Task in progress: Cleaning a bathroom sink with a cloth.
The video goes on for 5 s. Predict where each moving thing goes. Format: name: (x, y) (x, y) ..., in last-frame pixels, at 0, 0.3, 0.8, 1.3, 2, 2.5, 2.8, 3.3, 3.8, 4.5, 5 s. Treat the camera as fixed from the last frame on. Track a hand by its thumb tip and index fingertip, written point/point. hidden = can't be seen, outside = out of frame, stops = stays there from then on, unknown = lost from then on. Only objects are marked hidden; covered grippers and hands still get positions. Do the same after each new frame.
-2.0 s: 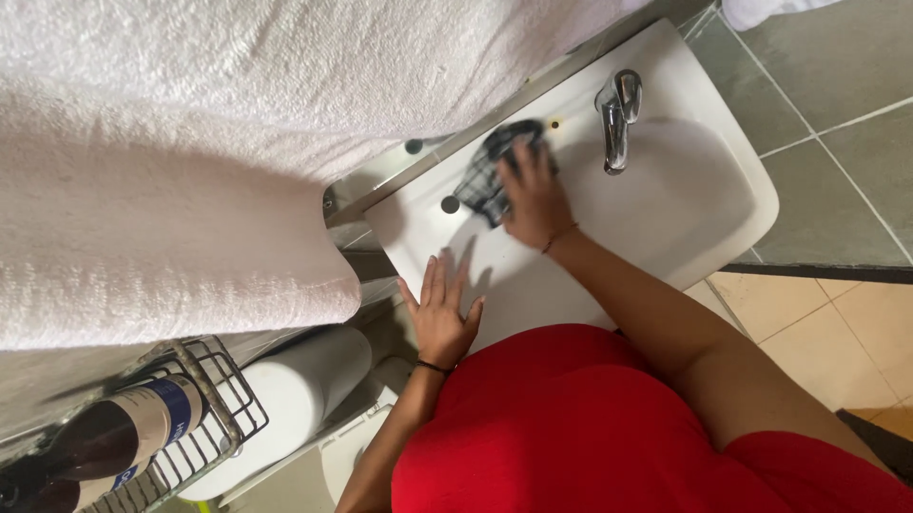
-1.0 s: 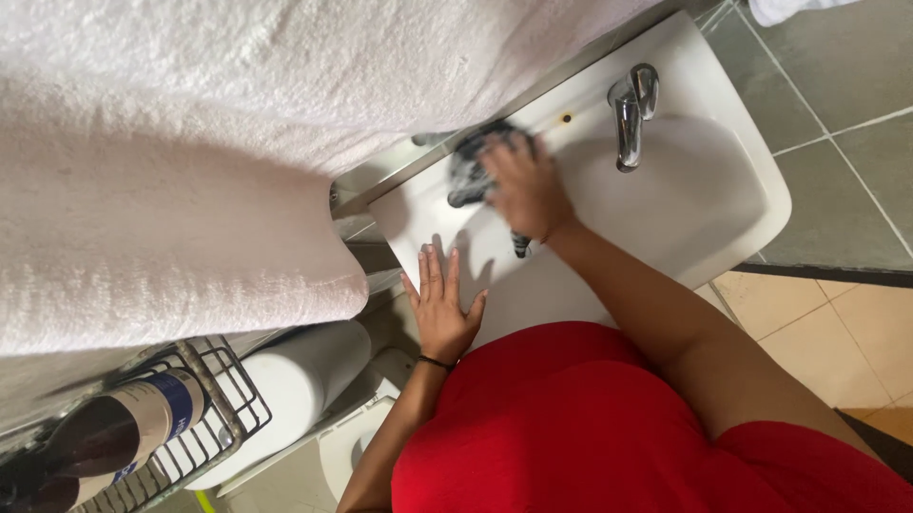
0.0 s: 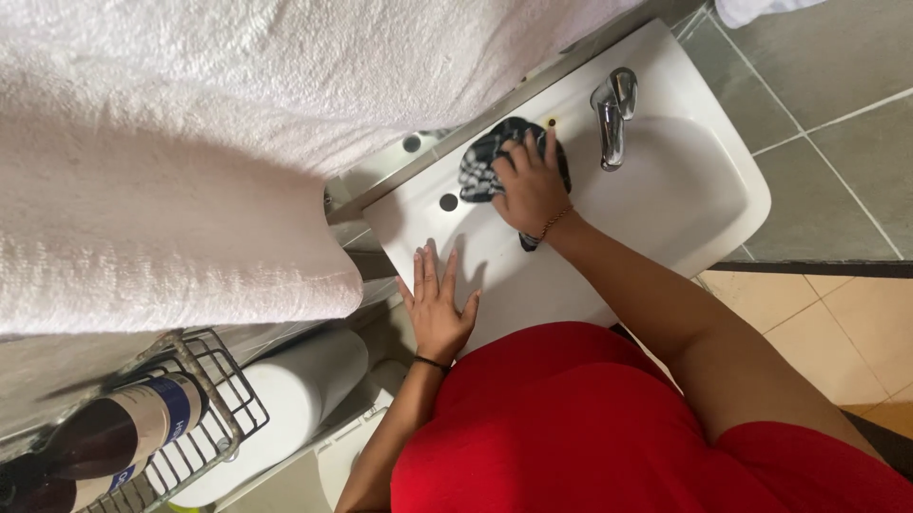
black and white striped cloth: (511, 164) (517, 163) (517, 159) (482, 243) (581, 235) (649, 228) (699, 140) (677, 122) stops
left hand: (478, 296)/(455, 251) (479, 295)/(458, 253) (485, 296)/(452, 250) (495, 300)/(449, 251) (483, 298)/(452, 250) (470, 294)/(452, 261) (468, 289)/(449, 261) (479, 298)/(453, 271) (466, 309)/(408, 302) (466, 308)/(410, 308) (465, 308)/(411, 309)
right hand: (503, 185)/(506, 162) (513, 178)/(514, 154) (485, 184)/(490, 143) (474, 295)/(450, 264) (551, 274)/(563, 245) (642, 208)/(640, 203) (699, 119)/(714, 95) (655, 135)/(650, 98) (671, 133)/(655, 104) (657, 118)/(643, 87) (659, 128)/(647, 96)

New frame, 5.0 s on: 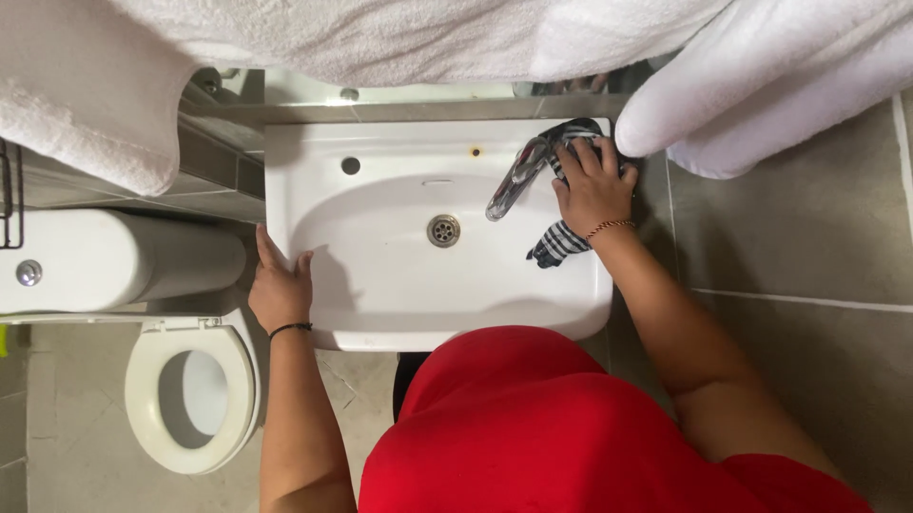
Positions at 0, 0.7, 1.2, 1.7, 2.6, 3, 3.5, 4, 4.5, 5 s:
black and white striped cloth: (575, 185) (575, 195) (561, 230) (384, 278) (456, 159) (494, 135) (484, 140) (463, 134) (408, 145) (438, 152)
left hand: (309, 252)/(253, 225) (301, 243)/(251, 210) (310, 231)/(259, 191) (312, 234)/(273, 188) (448, 170)/(440, 127) (502, 153)/(518, 118) (501, 167)/(507, 131) (473, 148)/(469, 118) (413, 156)/(405, 127) (453, 171)/(441, 134)
right hand: (557, 187)/(559, 153) (566, 192)/(570, 161) (558, 232)/(561, 209) (383, 285)/(400, 266) (545, 277)/(553, 245) (568, 290)/(571, 269) (570, 289)/(572, 270) (575, 291)/(576, 271) (580, 288)/(580, 270) (583, 290)/(583, 273)

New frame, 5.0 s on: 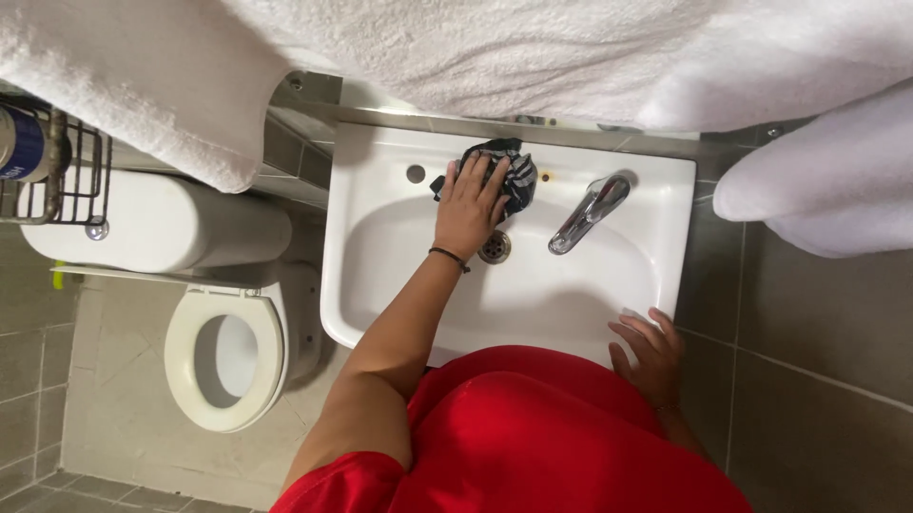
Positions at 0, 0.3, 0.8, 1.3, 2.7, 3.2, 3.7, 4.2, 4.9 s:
black and white striped cloth: (492, 175) (389, 173) (415, 172) (448, 169) (511, 218) (453, 205) (422, 224) (438, 216) (447, 221)
left hand: (503, 197)/(498, 158) (401, 171)/(381, 141) (424, 167)/(411, 138) (464, 173)/(446, 135) (516, 207)/(513, 170) (463, 186)/(413, 151) (394, 205)/(375, 177) (423, 192)/(404, 158) (417, 198)/(402, 157)

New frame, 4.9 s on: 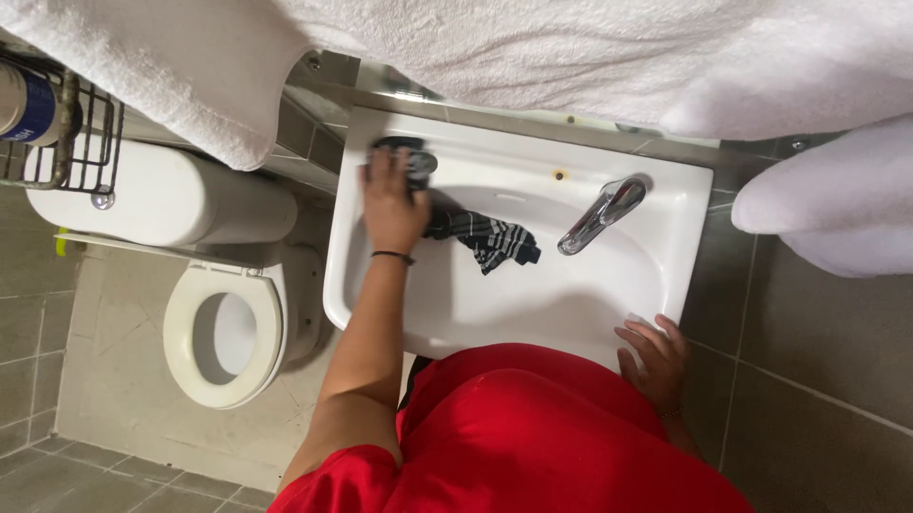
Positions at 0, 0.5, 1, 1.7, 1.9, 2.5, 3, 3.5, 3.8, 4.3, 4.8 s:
black and white striped cloth: (448, 214) (442, 203) (486, 206) (451, 211) (439, 211) (420, 221) (456, 239) (436, 238) (423, 200) (439, 200) (459, 180)
left hand: (419, 189)/(406, 146) (421, 157)/(396, 114) (495, 205)/(497, 159) (436, 186)/(421, 144) (415, 198)/(400, 153) (390, 210)/(377, 158) (419, 248)/(429, 205) (364, 250)/(365, 204) (355, 239)/(357, 194) (346, 225)/(363, 191) (346, 223)/(370, 201)
right hand: (619, 346)/(621, 332) (619, 347)/(621, 334) (618, 351)/(617, 336) (619, 348)/(617, 333) (618, 346)/(616, 333) (612, 340)/(611, 328) (513, 341)/(528, 312) (432, 227)/(454, 196) (368, 215)/(371, 170) (375, 214)/(406, 160) (423, 190)/(454, 152)

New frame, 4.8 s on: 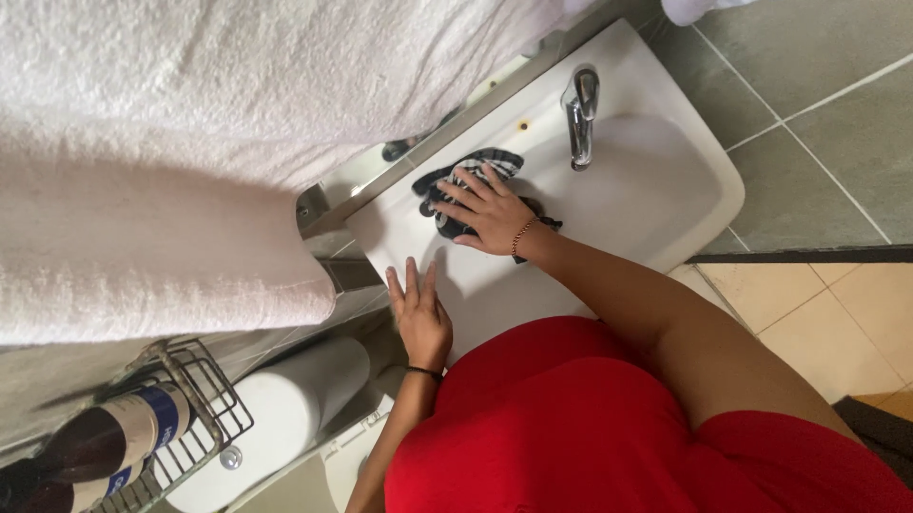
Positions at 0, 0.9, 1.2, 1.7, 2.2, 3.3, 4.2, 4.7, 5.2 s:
black and white striped cloth: (476, 194) (505, 186) (541, 184) (593, 163) (595, 146) (586, 148) (601, 151) (621, 221) (518, 264)
left hand: (431, 297)/(434, 265) (431, 295)/(437, 269) (432, 294)/(437, 270) (437, 292)/(437, 269) (442, 293)/(435, 270) (447, 294)/(436, 271) (446, 294)/(434, 271) (444, 293)/(431, 270) (453, 287)/(440, 263)
right hand: (459, 225)/(455, 180) (493, 191)/(468, 185) (562, 172)/(528, 162) (589, 154)/(613, 110) (604, 130)/(609, 99) (579, 144)/(595, 84) (615, 140)/(616, 90) (652, 247)/(666, 209) (517, 319)/(522, 300)

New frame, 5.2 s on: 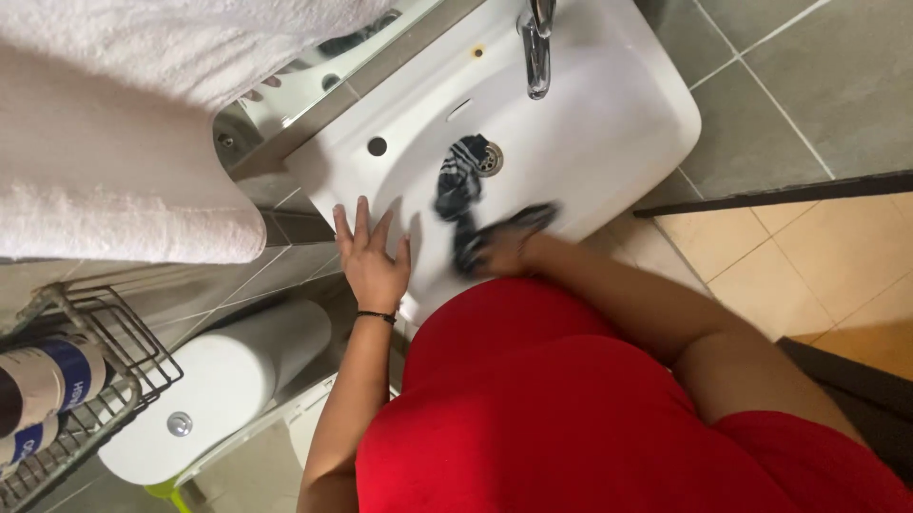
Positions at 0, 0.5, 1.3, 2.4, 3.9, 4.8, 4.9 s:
black and white striped cloth: (475, 217) (566, 188) (608, 54) (619, 78) (450, 139) (426, 118) (481, 81)
left hand: (405, 240)/(390, 215) (403, 240)/(386, 214) (408, 254)/(366, 227) (401, 246)/(346, 242) (414, 265)/(350, 242) stops
right hand: (475, 273)/(482, 254) (613, 198)/(601, 171) (613, 38)/outside (637, 59)/(623, 45) (405, 149)/(408, 133) (425, 130)/(416, 121) (460, 85)/(465, 71)

